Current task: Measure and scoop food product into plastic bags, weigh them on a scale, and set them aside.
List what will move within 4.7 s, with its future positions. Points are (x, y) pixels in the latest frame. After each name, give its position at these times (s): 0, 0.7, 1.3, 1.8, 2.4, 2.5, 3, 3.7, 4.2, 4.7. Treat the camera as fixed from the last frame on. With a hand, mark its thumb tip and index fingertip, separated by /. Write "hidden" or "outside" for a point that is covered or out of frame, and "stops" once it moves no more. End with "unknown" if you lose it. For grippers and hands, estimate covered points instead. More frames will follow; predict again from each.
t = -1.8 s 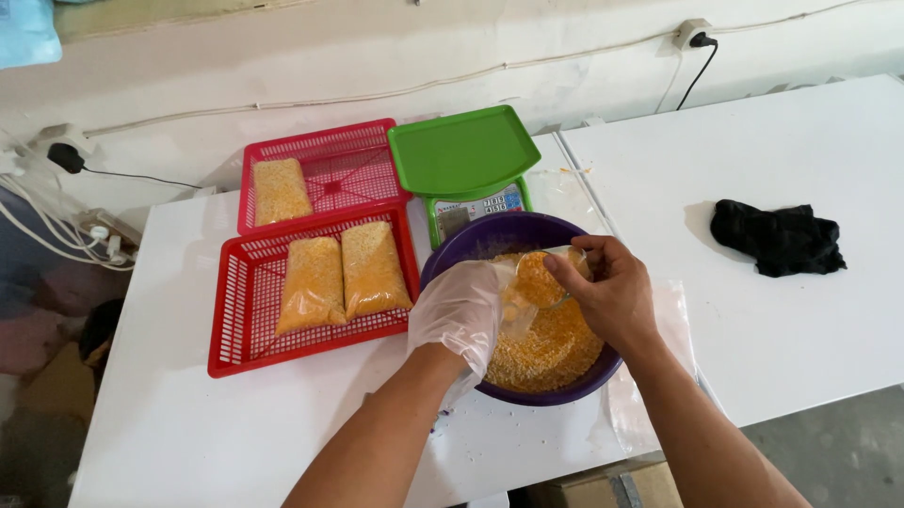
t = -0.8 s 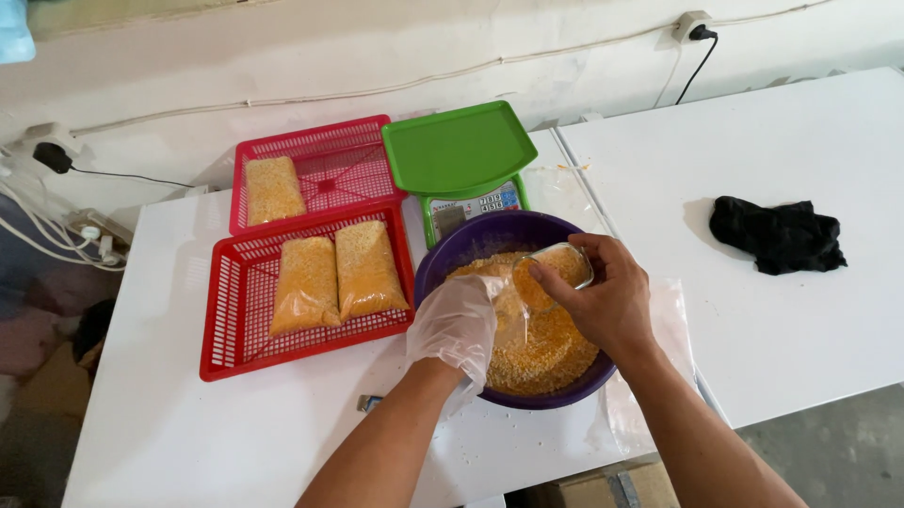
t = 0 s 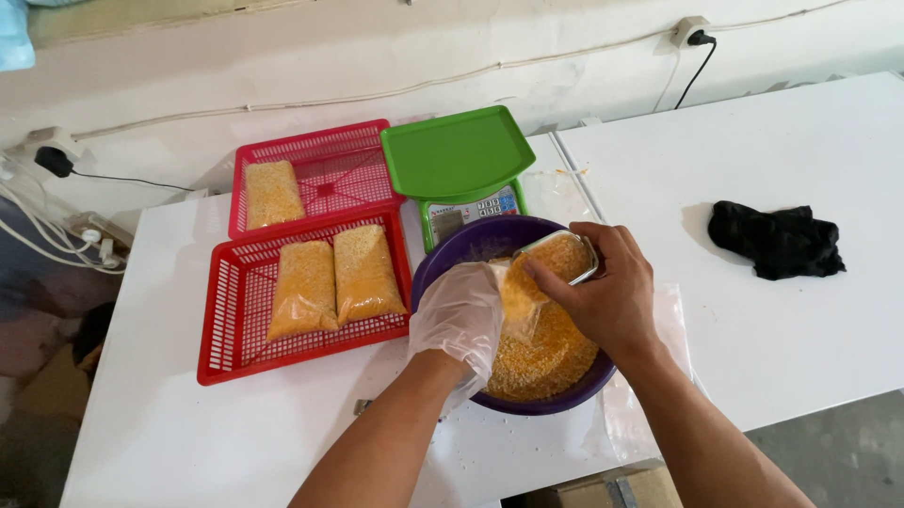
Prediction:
clear drinking glass: (557, 261) (558, 254) (555, 250) (550, 250) (596, 264) (587, 270) (563, 286) (555, 287) (548, 288) (555, 226)
open clear plastic bag of corn grits: (518, 313) (523, 315) (523, 313) (525, 315) (518, 279) (517, 277) (521, 281) (477, 267) (491, 270) (497, 274)
clear plastic bottle-top funnel: (508, 282) (516, 288) (516, 287) (517, 290) (518, 252) (521, 250) (531, 242) (450, 232) (478, 242) (502, 241)
left hand: (484, 289)/(484, 285) (488, 287)/(488, 284) (491, 282)/(489, 282) (495, 277)/(498, 265) (496, 224)/(490, 231) (505, 222)/(497, 212) (502, 206)/(492, 205) (422, 221)/(410, 221) (451, 212)/(442, 221) (484, 211)/(476, 223)
right hand: (533, 266)/(574, 229) (529, 266)/(574, 219) (525, 267)/(571, 216) (520, 277)/(559, 217) (572, 269)/(618, 236) (566, 279)/(604, 240) (547, 302)/(564, 268) (499, 313)/(522, 304) (552, 258)/(543, 270) (568, 196)/(569, 213)

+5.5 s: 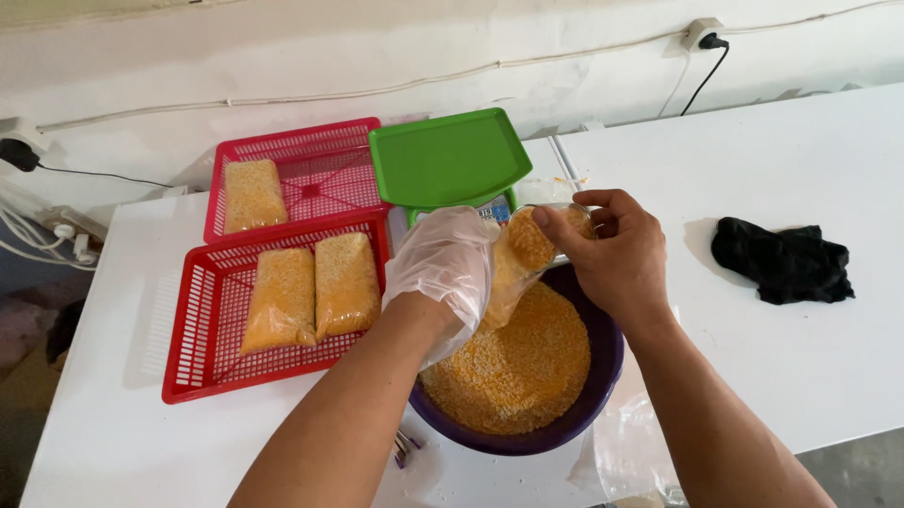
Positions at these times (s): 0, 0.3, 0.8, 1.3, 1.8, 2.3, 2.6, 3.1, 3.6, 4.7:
clear drinking glass: (548, 234) (546, 240) (549, 256) (548, 266) (551, 258) (550, 252) (550, 248) (592, 255) (554, 286) hidden
open clear plastic bag of corn grits: (501, 292) (504, 297) (512, 304) (514, 315) (517, 315) (519, 316) (520, 316) (503, 294) (503, 293) (514, 289)
clear plastic bottle-top funnel: (506, 260) (505, 266) (509, 276) (512, 287) (516, 288) (516, 290) (519, 291) (517, 258) (524, 251) (474, 342)
left hand: (486, 225)/(476, 234) (487, 222)/(484, 234) (491, 252)/(477, 257) (480, 275)/(477, 285) (488, 274)/(488, 275) (491, 279)/(486, 282) (491, 275)/(481, 279) (481, 238)/(478, 241) (493, 212)/(491, 200) (471, 292)/(447, 308)
right hand: (541, 216)/(578, 209) (532, 228)/(575, 210) (526, 254)/(571, 226) (523, 271)/(565, 236) (521, 271)/(566, 225) (519, 273)/(563, 218) (518, 272)/(565, 219) (592, 237)/(616, 237) (535, 305)/(556, 262) (495, 333)/(507, 296)

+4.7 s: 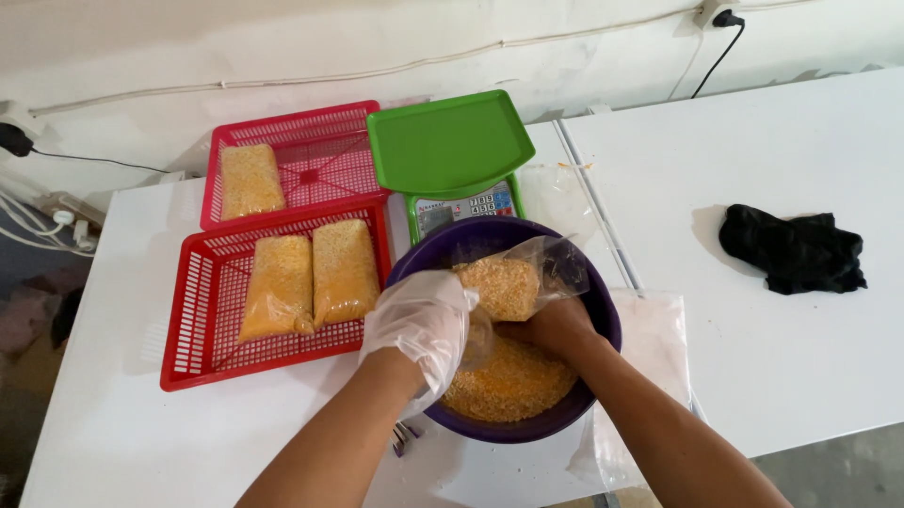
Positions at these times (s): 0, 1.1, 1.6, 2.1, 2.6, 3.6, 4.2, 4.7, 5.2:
open clear plastic bag of corn grits: (517, 282) (519, 283) (456, 282) (549, 281) (506, 253) (480, 264) (499, 266) (487, 269) (487, 269)
clear plastic bottle-top funnel: (473, 339) (484, 331) (484, 331) (484, 331) (484, 331) (484, 331) (484, 331) (475, 323) (532, 208)
left hand: (471, 286)/(448, 302) (489, 227)/(492, 247) (524, 215)/(520, 226) (507, 246)/(500, 236) (470, 216)/(475, 220) (448, 225)/(450, 229) (433, 232)/(435, 239) (409, 230)/(401, 244) (457, 243)/(430, 214)
right hand: (497, 327)/(509, 290) (491, 327)/(506, 279) (502, 333)/(506, 282) (503, 327)/(514, 286) (504, 305)/(515, 255) (532, 226)/(530, 202) (495, 326)/(504, 305) (485, 352)/(499, 342) (552, 245)/(561, 240)

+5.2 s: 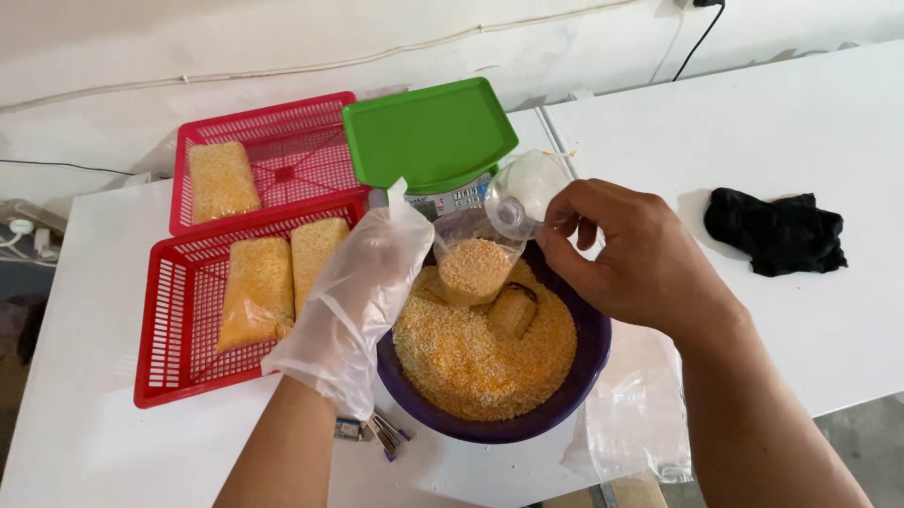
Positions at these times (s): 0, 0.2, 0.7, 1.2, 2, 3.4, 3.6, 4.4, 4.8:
clear drinking glass: (513, 310) (513, 310) (513, 310) (513, 310) (513, 310) (560, 252) (539, 218) (517, 227) (518, 214)
open clear plastic bag of corn grits: (476, 262) (476, 262) (478, 266) (461, 271) (476, 268) (485, 274) stops
clear plastic bottle-top funnel: (524, 196) (503, 197) (470, 225) (461, 235) (468, 241) (485, 242) (487, 242) (480, 252) (481, 246)
left hand: (441, 233)/(412, 203) (443, 268)/(407, 206) (480, 296)/(409, 208) (410, 219)/(417, 215) (447, 193)/(458, 182) (440, 235)/(450, 224) (454, 243)/(453, 226) (460, 260)/(467, 236) (445, 243)/(451, 232)
right hand: (543, 235)/(551, 229) (523, 230)/(528, 223) (498, 248)/(496, 246) (496, 262)/(492, 258) (527, 251)/(509, 217) (585, 220)/(571, 230) (565, 192)/(566, 202) (521, 210)/(556, 211) (521, 201)/(558, 192)

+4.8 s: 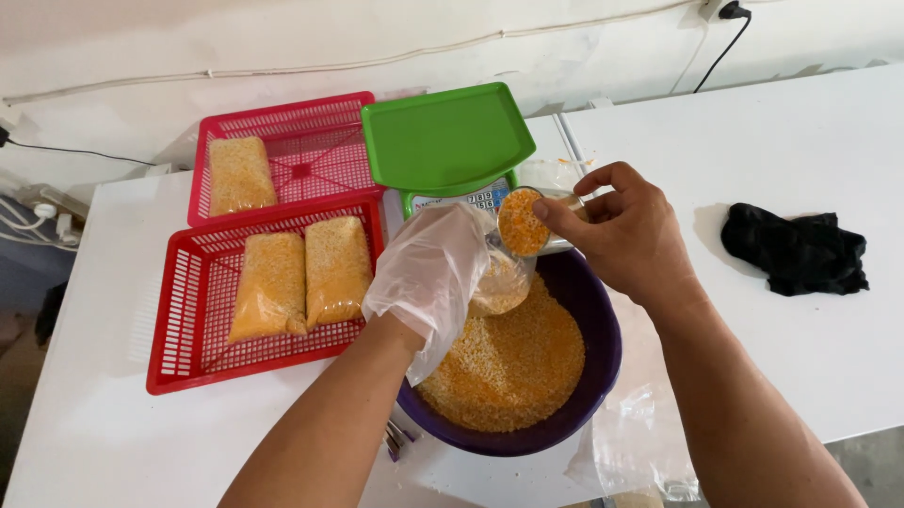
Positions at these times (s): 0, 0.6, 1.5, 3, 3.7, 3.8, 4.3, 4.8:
clear drinking glass: (540, 222) (541, 220) (541, 219) (544, 202) (539, 202) (533, 202) (586, 232) (533, 294)
left hand: (461, 246)/(468, 235) (458, 246)/(462, 236) (460, 250)/(462, 239) (467, 242)/(470, 234) (468, 246)/(477, 231) (461, 243)/(474, 222) (444, 225)/(449, 218) (410, 216)/(421, 214)
right hand: (541, 208)/(579, 199) (536, 211)/(580, 197) (525, 221)/(573, 189) (515, 216)/(568, 166) (506, 234)/(552, 167) (503, 237)/(546, 171) (567, 237)/(621, 203) (513, 340)/(528, 291)

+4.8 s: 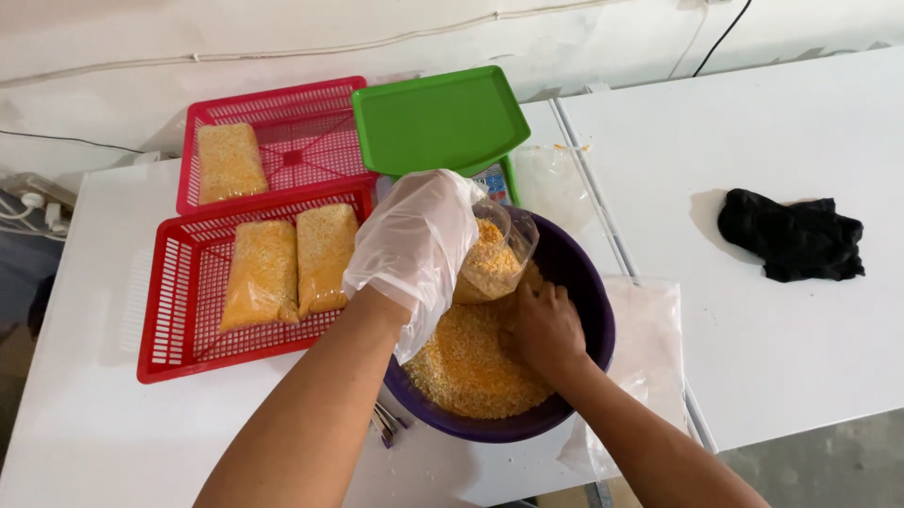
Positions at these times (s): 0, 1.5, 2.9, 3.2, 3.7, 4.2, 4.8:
clear drinking glass: (528, 282) (549, 198) (550, 196) (549, 195) (544, 196) (561, 204) (568, 324)
open clear plastic bag of corn grits: (494, 265) (507, 272) (500, 279) (500, 279) (506, 281) (504, 279) (502, 271)
clear plastic bottle-top funnel: (487, 229) (500, 228) (501, 239) (501, 239) (503, 240) (500, 236) (500, 232)
left hand: (403, 203)/(415, 201) (435, 211)/(436, 217) (436, 237)/(437, 237) (455, 238)/(457, 234) (455, 241)/(456, 239) (434, 225)/(440, 224) (417, 195)/(415, 203)
right hand: (509, 328)/(524, 279) (557, 182)/(595, 173) (528, 203)/(585, 163) (519, 209)/(578, 160) (509, 222)/(566, 162) (537, 222)/(596, 171) (539, 330)/(581, 293)

